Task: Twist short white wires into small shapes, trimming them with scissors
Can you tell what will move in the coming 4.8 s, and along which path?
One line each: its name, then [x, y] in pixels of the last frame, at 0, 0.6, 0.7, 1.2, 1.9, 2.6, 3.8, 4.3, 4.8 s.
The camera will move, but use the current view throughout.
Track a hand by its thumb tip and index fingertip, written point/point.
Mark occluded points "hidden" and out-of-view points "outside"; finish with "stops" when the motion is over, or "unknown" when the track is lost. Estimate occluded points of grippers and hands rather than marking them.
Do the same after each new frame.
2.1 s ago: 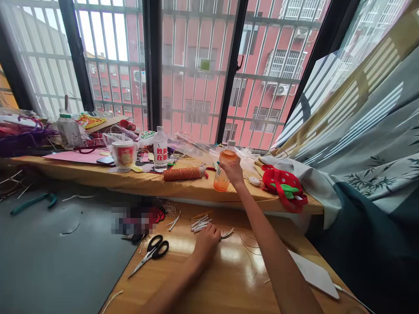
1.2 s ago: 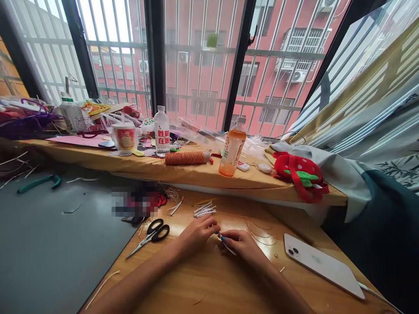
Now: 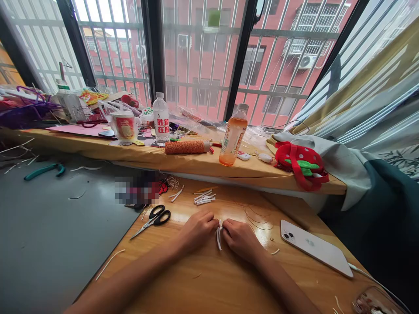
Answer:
short white wire bundle: [219, 236] [221, 229] [221, 229] [223, 222] [220, 228] [219, 224] [219, 223] [220, 226] [223, 232]
left hand: [217, 226]/[216, 226] [216, 228]/[215, 234] [215, 227]/[217, 236] [215, 222]/[224, 222] [215, 216]/[221, 215] [214, 214]/[219, 213] [215, 217]/[219, 218] [214, 217]/[220, 217] [215, 221]/[222, 220]
right hand: [225, 228]/[225, 235] [225, 226]/[225, 235] [226, 226]/[225, 236] [228, 219]/[222, 223] [225, 222]/[218, 213] [218, 223]/[213, 224] [218, 224]/[213, 227] [224, 218]/[217, 216] [228, 224]/[220, 220]

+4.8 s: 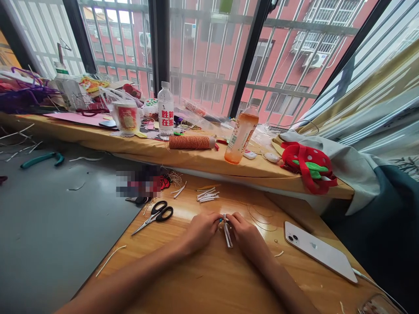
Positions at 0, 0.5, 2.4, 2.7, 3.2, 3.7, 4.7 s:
short white wire bundle: [227, 232] [225, 233] [234, 232] [225, 233] [220, 219] [224, 227] [226, 220]
left hand: [219, 220]/[226, 220] [217, 222]/[226, 220] [218, 229]/[225, 232] [216, 227]/[222, 232] [217, 213]/[224, 209] [220, 217]/[225, 217] [161, 213]/[160, 210]
right hand: [232, 224]/[223, 219] [231, 221]/[228, 231] [234, 217]/[236, 219] [256, 208]/[257, 210] [221, 226]/[222, 211] [229, 217]/[224, 224] [234, 217]/[231, 206]

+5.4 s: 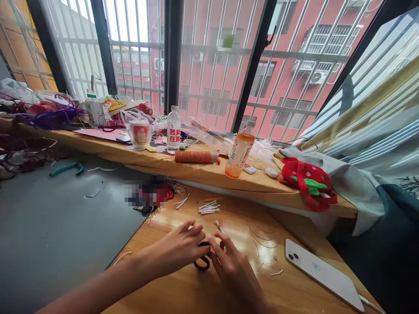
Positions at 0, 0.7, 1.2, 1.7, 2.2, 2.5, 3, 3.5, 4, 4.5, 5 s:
black-handled scissors: [198, 253] [238, 223] [266, 226] [234, 242] [231, 242] [229, 243] [240, 239] [229, 243] [226, 243] [229, 241] [235, 235]
short white wire bundle: [219, 228] [219, 228] [221, 242] [205, 219] [211, 222] [210, 227] [208, 218] [205, 215] [209, 219] [209, 218] [185, 198]
left hand: [201, 249]/[206, 247] [246, 207]/[248, 207] [218, 246]/[221, 243] [205, 222]/[209, 219] [206, 220]/[212, 221] [204, 222]/[211, 220] [203, 215]/[205, 218] [206, 215]/[205, 215] [208, 218]/[205, 220] [207, 217]/[204, 219] [181, 196]/[183, 191]
right hand: [214, 253]/[204, 238] [231, 229]/[237, 215] [264, 221]/[254, 212] [230, 241]/[219, 241] [228, 247]/[232, 232] [227, 245]/[233, 242] [228, 236]/[232, 238] [232, 231]/[210, 255] [230, 229]/[209, 257] [231, 231]/[220, 253] [232, 228]/[220, 232]

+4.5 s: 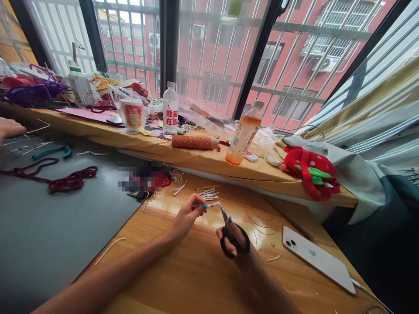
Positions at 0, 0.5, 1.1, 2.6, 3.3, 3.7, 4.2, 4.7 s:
black-handled scissors: [230, 229] [236, 223] [226, 235] [190, 225] [142, 216] stops
short white wire bundle: [209, 205] [182, 184] [181, 194] stops
short white wire bundle: hidden hidden hidden [301, 202] [259, 210] [243, 206] [234, 213] [220, 223]
left hand: [206, 204]/[203, 206] [179, 182]/[181, 177] [198, 206]/[197, 203] [180, 251]/[202, 234] [219, 231]/[226, 227] [219, 222]/[218, 200] [216, 212]/[219, 221] [218, 223]/[225, 215]
right hand: [231, 219]/[219, 240] [232, 215]/[219, 219] [236, 247]/[226, 221] [290, 202]/[288, 199] [263, 214]/[260, 216] [242, 213]/[241, 217] [234, 214]/[232, 219] [221, 224]/[215, 228]

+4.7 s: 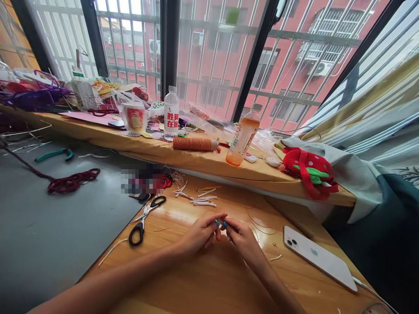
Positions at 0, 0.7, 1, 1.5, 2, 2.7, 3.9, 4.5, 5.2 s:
left hand: [220, 223]/[226, 215] [221, 223]/[224, 212] [220, 224]/[225, 222] [217, 224]/[216, 227] [219, 225]/[225, 229] [219, 229]/[223, 232] [219, 228]/[221, 231] [216, 224]/[214, 228] [221, 225]/[224, 230]
right hand: [223, 224]/[217, 228] [225, 219]/[222, 224] [229, 215]/[225, 222] [221, 225]/[220, 235] [229, 214]/[226, 224] [230, 214]/[226, 220] [225, 218]/[221, 227] [222, 226]/[216, 229] [229, 216]/[225, 221]

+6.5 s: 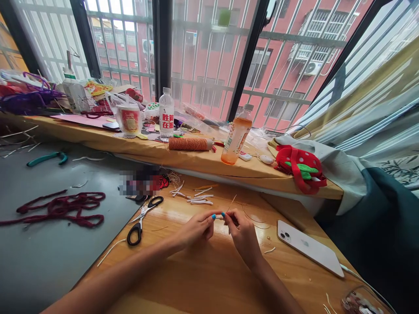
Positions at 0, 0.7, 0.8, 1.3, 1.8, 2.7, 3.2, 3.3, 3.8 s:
short white wire bundle: [219, 216] [215, 219] [219, 219] [210, 226] [216, 218] [227, 218] [223, 217] [216, 219] [232, 239]
left hand: [215, 215]/[222, 222] [211, 220]/[213, 226] [214, 226]/[217, 230] [208, 224]/[207, 228] [214, 223]/[217, 228] [214, 220]/[213, 228] [211, 217]/[210, 227] [208, 219]/[208, 228] [213, 226]/[218, 233]
right hand: [225, 213]/[224, 221] [218, 216]/[216, 224] [221, 213]/[220, 221] [214, 224]/[215, 231] [221, 213]/[219, 220] [236, 204]/[230, 199] [216, 225]/[212, 231] [223, 229]/[217, 235] [221, 224]/[217, 228]

